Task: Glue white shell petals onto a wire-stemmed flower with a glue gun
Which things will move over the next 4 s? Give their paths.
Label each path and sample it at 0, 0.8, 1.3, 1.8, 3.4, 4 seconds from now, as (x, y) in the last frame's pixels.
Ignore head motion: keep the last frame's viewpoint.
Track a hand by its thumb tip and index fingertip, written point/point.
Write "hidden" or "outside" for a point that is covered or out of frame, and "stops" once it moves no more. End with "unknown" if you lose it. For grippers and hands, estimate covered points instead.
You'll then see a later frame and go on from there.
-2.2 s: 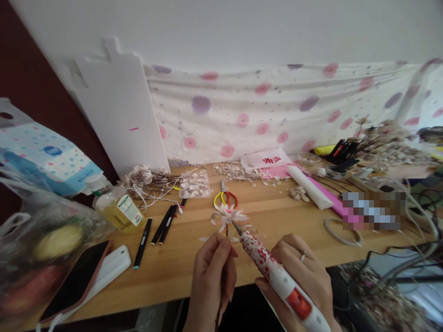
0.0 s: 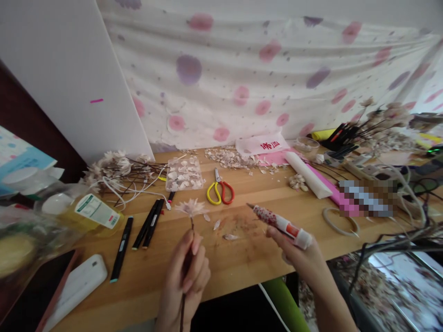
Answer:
white shell flower on wire stem: (191, 209) (166, 213) (179, 222) (164, 221) (197, 220) (166, 215)
white floral-patterned glue gun: (285, 227) (285, 202) stops
left hand: (191, 233)/(194, 256) (171, 232)/(171, 248) (180, 242)/(179, 259) (169, 237)/(170, 253) (213, 238)/(216, 254) (188, 232)/(186, 252)
right hand: (267, 228)/(267, 232) (333, 233)/(331, 223) unknown

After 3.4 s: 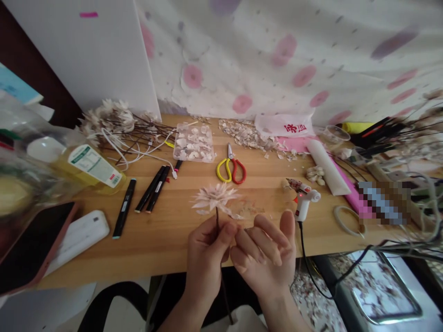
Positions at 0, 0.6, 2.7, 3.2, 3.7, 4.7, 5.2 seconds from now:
white shell flower on wire stem: (216, 198) (180, 187) (192, 192) (139, 190) (153, 190) (144, 193) (150, 194)
left hand: (237, 223)/(233, 238) (208, 212)/(198, 230) (211, 218)/(213, 223) (156, 205)/(166, 214) (168, 208)/(174, 215) (160, 213)/(164, 219) (168, 217)/(169, 221)

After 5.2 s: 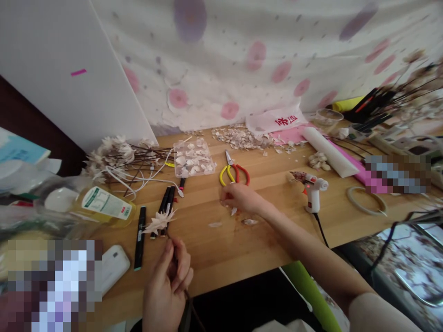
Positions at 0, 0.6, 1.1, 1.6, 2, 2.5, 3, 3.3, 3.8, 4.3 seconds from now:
white shell flower on wire stem: (161, 221) (196, 193) (268, 206) (325, 253) (343, 280) (350, 285) (347, 288) (342, 288) (356, 302) (315, 274)
white shell petal: (222, 202) (276, 236) hidden hidden hidden hidden hidden hidden hidden hidden
left hand: (182, 242)/(184, 244) (220, 222)/(227, 220) (285, 259)/(286, 259) unknown
right hand: (218, 200)/(218, 197) (259, 223)/(257, 217) unknown

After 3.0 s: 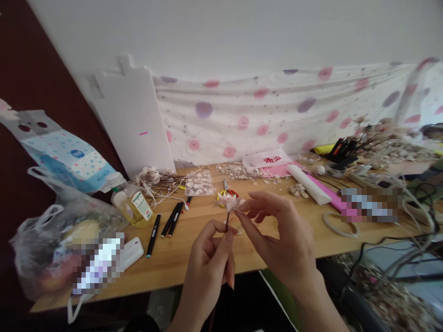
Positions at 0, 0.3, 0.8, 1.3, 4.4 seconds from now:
white shell flower on wire stem: (230, 202) (229, 203) (237, 211) (232, 212) (227, 198)
white floral-patterned glue gun: (285, 204) (285, 204) (285, 204) (285, 204) (257, 219)
left hand: (235, 226)/(236, 238) (231, 227)/(236, 238) (232, 232)/(241, 240) (232, 226)/(237, 238) (232, 212)/(236, 217)
right hand: (243, 211)/(247, 196) (248, 216)/(259, 205) (234, 222)/(237, 235) (233, 219)/(231, 223) (253, 227)/(260, 234)

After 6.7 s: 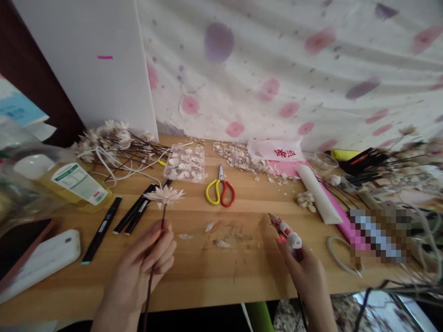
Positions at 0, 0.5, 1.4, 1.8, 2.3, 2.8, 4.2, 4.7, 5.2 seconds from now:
white shell flower on wire stem: (165, 196) (149, 198) (162, 201) (186, 205) (247, 297) hidden (202, 316) hidden outside
white shell petal: (221, 243) (221, 243) (215, 242) (203, 297) hidden hidden hidden hidden hidden
left hand: (166, 229)/(170, 231) (154, 223)/(148, 221) (163, 224)/(162, 228) (186, 246)/(186, 257) unknown
right hand: (277, 239)/(280, 247) (315, 261)/(337, 264) (218, 236)/(222, 246) (223, 269)/(210, 269) unknown

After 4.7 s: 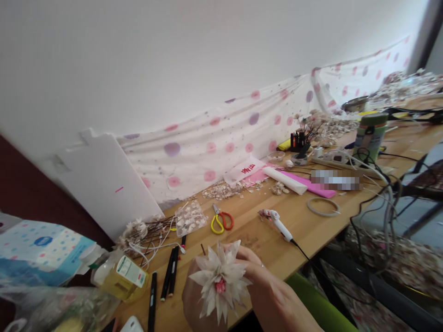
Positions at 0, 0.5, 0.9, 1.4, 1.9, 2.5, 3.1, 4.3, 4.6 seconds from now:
white shell flower on wire stem: (220, 281) (224, 270) (195, 245) (215, 240) (221, 237) (223, 239) (232, 244) (241, 253) hidden
right hand: (257, 290)/(223, 271) (255, 286)/(228, 262) (257, 263)/(228, 243) outside/(223, 253) outside/(225, 251) (258, 302)/(232, 252) (263, 264)/(239, 258) (255, 249)/(260, 247) (389, 213)/(379, 214)

